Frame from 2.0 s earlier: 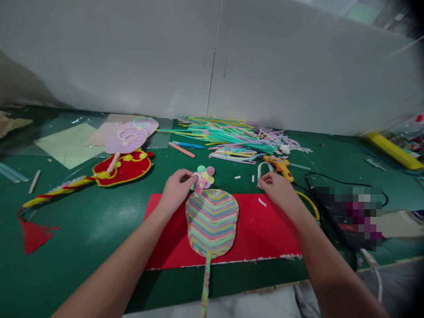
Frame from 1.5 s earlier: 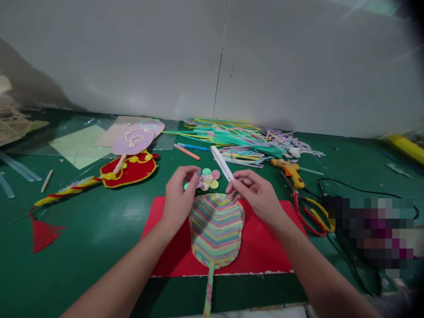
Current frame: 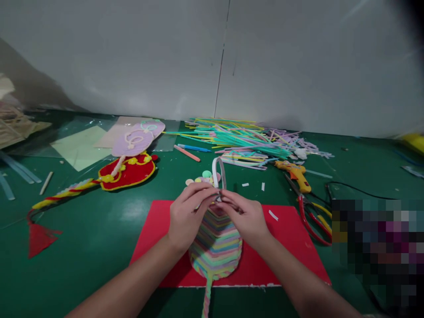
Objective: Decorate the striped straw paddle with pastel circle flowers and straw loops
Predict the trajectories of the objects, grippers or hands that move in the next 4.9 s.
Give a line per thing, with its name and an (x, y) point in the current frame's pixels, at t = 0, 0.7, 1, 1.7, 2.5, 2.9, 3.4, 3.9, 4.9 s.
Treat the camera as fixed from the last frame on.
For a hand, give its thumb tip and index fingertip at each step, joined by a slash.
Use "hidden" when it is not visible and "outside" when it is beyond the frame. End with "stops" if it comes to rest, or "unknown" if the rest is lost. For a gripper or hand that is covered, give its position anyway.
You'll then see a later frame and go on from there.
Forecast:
thin white tape roll: (219, 178) (218, 178) (228, 188) (234, 184) (233, 180) (233, 181) (226, 188) (222, 191) (266, 181)
short piece of double-sided tape: hidden hidden hidden hidden hidden hidden hidden (225, 195) (235, 187)
left hand: (211, 196)/(217, 191) (212, 193)/(215, 195) (211, 196)/(214, 199) (215, 197)/(207, 193) (214, 199)/(217, 197) (216, 202)/(222, 197) (218, 205)/(226, 201) (216, 204)/(225, 200) (213, 194)/(235, 187)
right hand: (221, 204)/(216, 190) (224, 204)/(216, 191) (228, 198)/(223, 192) (229, 199)/(225, 197) (227, 199)/(222, 196) (228, 199)/(224, 197) (227, 201)/(228, 199) (229, 198)/(229, 199) (243, 185)/(240, 186)

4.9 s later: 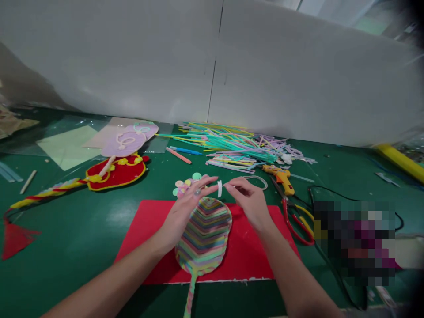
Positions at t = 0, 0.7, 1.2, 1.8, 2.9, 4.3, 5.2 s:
short piece of double-sided tape: (219, 188) (220, 197) (226, 194) (214, 205) (208, 200) stops
left hand: (198, 194)/(219, 188) (206, 197)/(222, 196) (213, 203)/(218, 203) (206, 198)/(206, 211) (205, 202)/(209, 202) (206, 203)/(205, 213) (204, 206)/(206, 210)
right hand: (228, 186)/(226, 188) (225, 194)/(226, 194) (231, 187)/(231, 192) (226, 208)/(221, 208) (217, 203)/(209, 201) stops

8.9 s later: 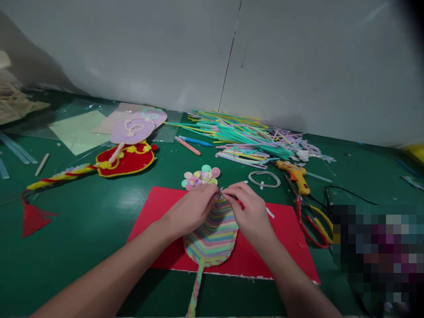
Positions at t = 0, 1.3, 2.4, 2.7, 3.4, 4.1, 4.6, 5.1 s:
left hand: (218, 196)/(218, 201) (217, 196)/(217, 204) (218, 198)/(218, 202) (218, 197)/(218, 201) (220, 197)/(219, 199) (215, 196)/(216, 198) (219, 196)/(220, 193) (217, 197)/(215, 197)

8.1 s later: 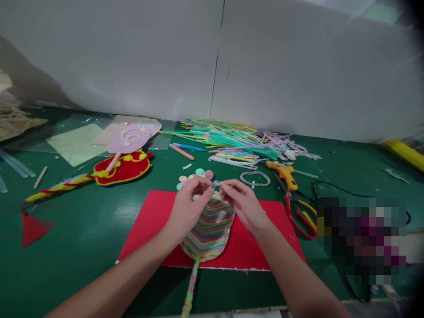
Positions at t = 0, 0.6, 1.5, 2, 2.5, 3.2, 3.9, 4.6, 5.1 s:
short piece of double-sided tape: (217, 185) (222, 188) (218, 191) (216, 193) (213, 192) (210, 193) (213, 197) (210, 193) (211, 192)
left hand: (213, 187)/(213, 188) (207, 195)/(210, 193) (214, 194)/(220, 197) (210, 197)/(214, 197) (208, 203)/(209, 198) (204, 200)/(208, 192) (212, 199)/(215, 209) (205, 195)/(206, 200) (204, 196)/(206, 199)
right hand: (224, 187)/(222, 185) (227, 188)/(225, 186) (224, 191)/(221, 188) (222, 193)/(219, 190) (220, 192)/(217, 189) (223, 191)/(219, 190) (223, 199)/(221, 199) (222, 195)/(217, 196) (217, 191)/(216, 197)

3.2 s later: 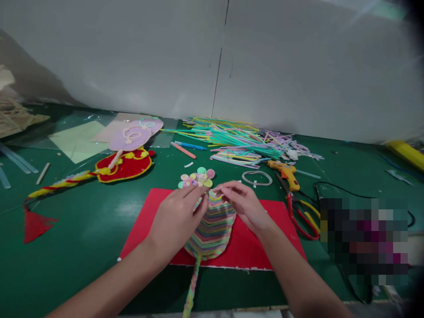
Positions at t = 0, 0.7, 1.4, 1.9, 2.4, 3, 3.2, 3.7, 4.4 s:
left hand: (206, 198)/(210, 190) (214, 198)/(218, 208) (207, 193)/(209, 199) (206, 195)/(208, 198) (206, 199)/(206, 204) (203, 203)/(205, 205) (202, 203)/(204, 205) (200, 199)/(201, 198) (189, 185)/(189, 185)
right hand: (225, 190)/(221, 189) (226, 198)/(224, 198) (224, 194)/(220, 194) (219, 190)/(218, 196) (221, 198)/(221, 205) (218, 202)/(218, 208) (218, 202)/(220, 205) (219, 203)/(223, 207) (234, 187)/(237, 193)

